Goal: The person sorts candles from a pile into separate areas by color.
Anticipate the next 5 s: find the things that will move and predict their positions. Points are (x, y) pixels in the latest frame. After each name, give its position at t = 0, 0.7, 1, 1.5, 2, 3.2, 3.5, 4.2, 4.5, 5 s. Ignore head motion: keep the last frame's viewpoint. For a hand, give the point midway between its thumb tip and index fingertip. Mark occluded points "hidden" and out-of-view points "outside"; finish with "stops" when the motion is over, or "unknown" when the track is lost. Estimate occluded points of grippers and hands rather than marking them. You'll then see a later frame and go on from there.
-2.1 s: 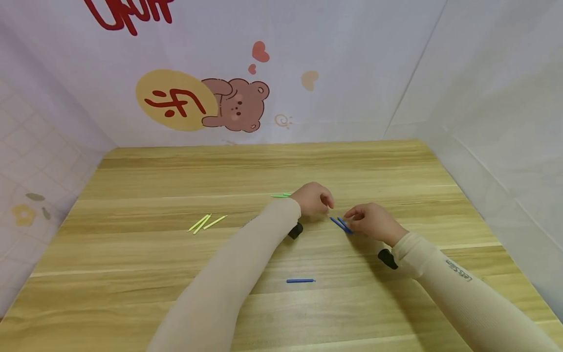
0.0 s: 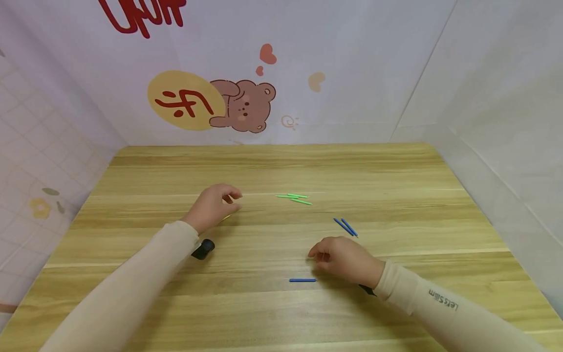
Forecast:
blue candle: (304, 281) (304, 281) (304, 279) (305, 273) (304, 273) (321, 232) (339, 220) (350, 220) stops
left hand: (241, 203) (226, 214) (224, 216) (222, 218) stops
right hand: (314, 265) (310, 277) (313, 277) (313, 276) (314, 276) (330, 239) (345, 226) (356, 227) stops

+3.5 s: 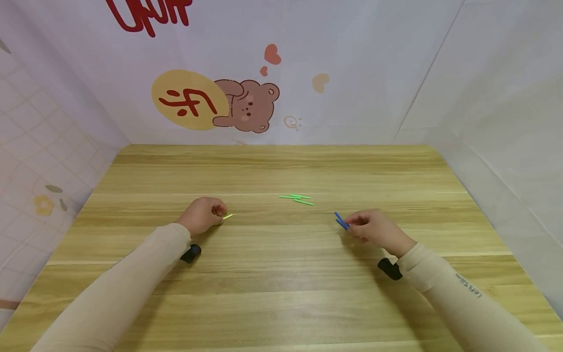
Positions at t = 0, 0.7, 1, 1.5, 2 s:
blue candle: (341, 221) (352, 221) (354, 224) stops
right hand: (347, 227) (359, 229) (359, 231) stops

